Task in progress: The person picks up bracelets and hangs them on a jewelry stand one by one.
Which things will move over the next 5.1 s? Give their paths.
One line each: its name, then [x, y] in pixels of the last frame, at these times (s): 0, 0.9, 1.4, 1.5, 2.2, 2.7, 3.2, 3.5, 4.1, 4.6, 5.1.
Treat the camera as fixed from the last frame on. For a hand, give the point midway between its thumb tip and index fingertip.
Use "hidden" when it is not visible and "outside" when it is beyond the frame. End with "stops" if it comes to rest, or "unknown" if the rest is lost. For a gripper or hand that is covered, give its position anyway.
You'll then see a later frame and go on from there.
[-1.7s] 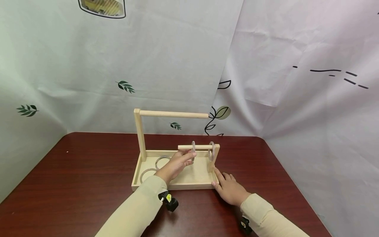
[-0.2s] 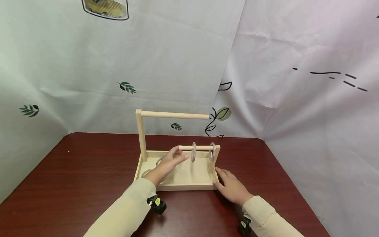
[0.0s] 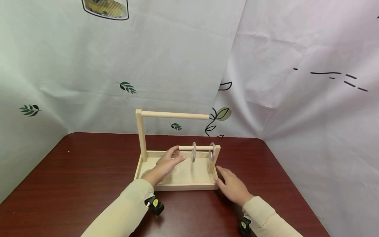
left hand: [179, 152] [169, 157] [162, 162] [161, 162] [148, 166] [144, 168] [141, 170] [140, 172] [135, 173] stops
right hand: [214, 174] [216, 171] [212, 175] [211, 176] [203, 179] [196, 179] [191, 179] [189, 178] [183, 176] [178, 174] [170, 171]

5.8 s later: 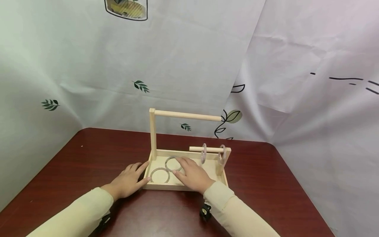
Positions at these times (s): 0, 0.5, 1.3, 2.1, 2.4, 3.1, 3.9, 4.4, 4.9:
right hand: [171, 166] [167, 163] [165, 161] [164, 163] [164, 163] [165, 166] [168, 170] [170, 172] [170, 173]

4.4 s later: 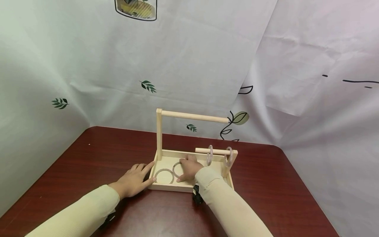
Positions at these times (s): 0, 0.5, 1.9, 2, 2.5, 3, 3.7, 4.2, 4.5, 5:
translucent pale bangle bracelet: [179, 169] [180, 170] [181, 167] [181, 167] [180, 165] [177, 163] [175, 160] [173, 159] [172, 157] [174, 152]
right hand: [175, 173] [175, 174] [178, 171] [178, 171] [178, 167] [174, 166] [170, 164] [167, 162] [165, 159] [167, 154]

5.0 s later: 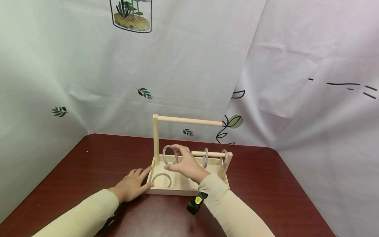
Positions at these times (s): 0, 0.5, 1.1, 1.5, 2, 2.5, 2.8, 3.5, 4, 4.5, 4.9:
translucent pale bangle bracelet: [170, 155] [174, 150] [178, 146] [183, 143] [191, 140] [200, 137] [207, 137] [219, 134] [221, 130] [220, 126] [220, 124]
right hand: [164, 158] [168, 151] [172, 147] [178, 144] [186, 140] [196, 137] [203, 138] [216, 134] [218, 130] [217, 126] [217, 125]

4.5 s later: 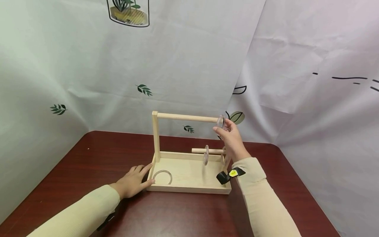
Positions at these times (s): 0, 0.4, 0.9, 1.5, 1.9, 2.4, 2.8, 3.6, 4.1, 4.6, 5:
translucent pale bangle bracelet: [221, 123] [221, 121] [216, 122] [210, 123] [207, 122] [199, 122] [194, 122] [187, 122] [182, 121] [177, 120] [174, 120]
right hand: [218, 123] [217, 122] [210, 122] [206, 122] [201, 122] [194, 123] [189, 122] [182, 122] [177, 121] [172, 121] [168, 121]

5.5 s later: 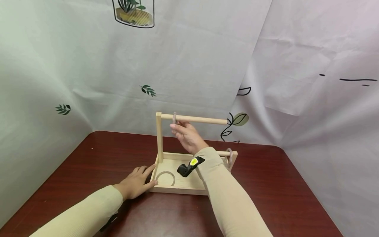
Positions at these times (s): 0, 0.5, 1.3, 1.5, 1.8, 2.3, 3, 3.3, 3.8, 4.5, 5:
right hand: [169, 121] [166, 121] [165, 122] [165, 122] [165, 122] [164, 122] [165, 123] [165, 125] [167, 130] [167, 139] [163, 146]

